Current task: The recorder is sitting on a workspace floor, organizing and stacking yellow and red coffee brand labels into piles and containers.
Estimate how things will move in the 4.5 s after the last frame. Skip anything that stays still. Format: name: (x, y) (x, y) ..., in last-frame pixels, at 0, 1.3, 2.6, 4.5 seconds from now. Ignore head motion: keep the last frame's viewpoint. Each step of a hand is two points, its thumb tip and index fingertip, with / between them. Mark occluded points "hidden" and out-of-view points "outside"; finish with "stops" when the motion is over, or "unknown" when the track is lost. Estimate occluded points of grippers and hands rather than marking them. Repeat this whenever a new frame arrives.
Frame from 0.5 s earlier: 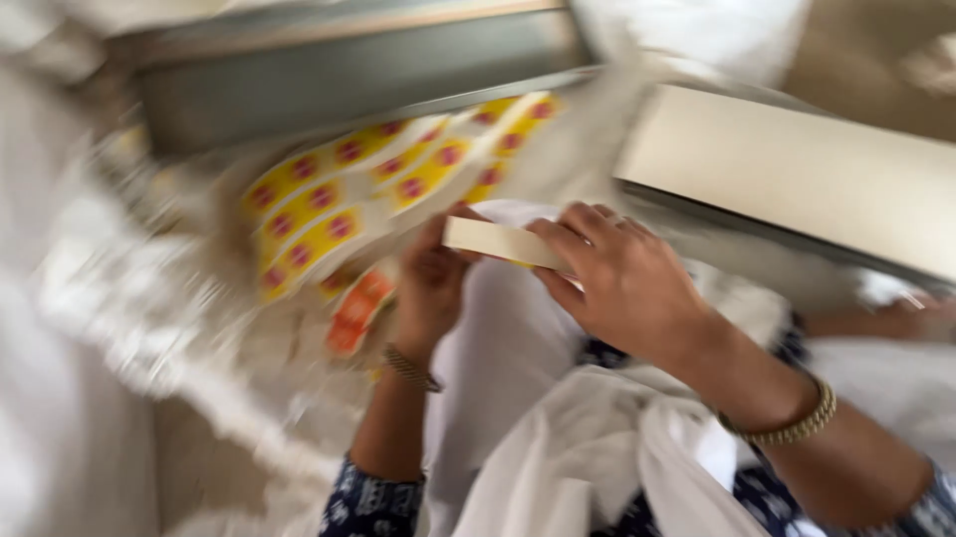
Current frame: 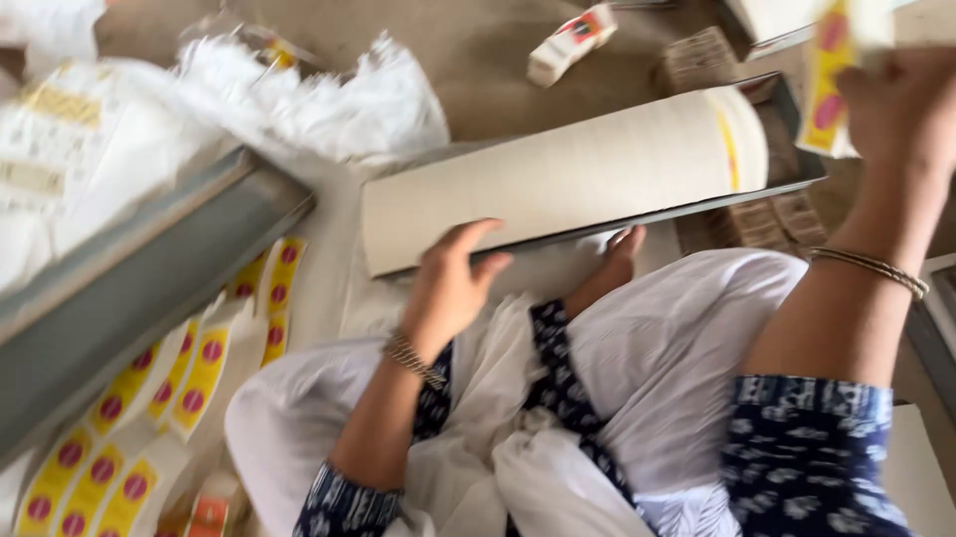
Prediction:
bunch of yellow and red labels: (836, 75) (750, 132) hidden hidden
left hand: (510, 245)/(498, 213) (723, 150)/(729, 113) (750, 164)/(728, 82) (165, 489)/(97, 471)
right hand: (818, 84)/(837, 87) (741, 141)/(759, 122) (743, 116)/(737, 94) (361, 310)/(336, 295)

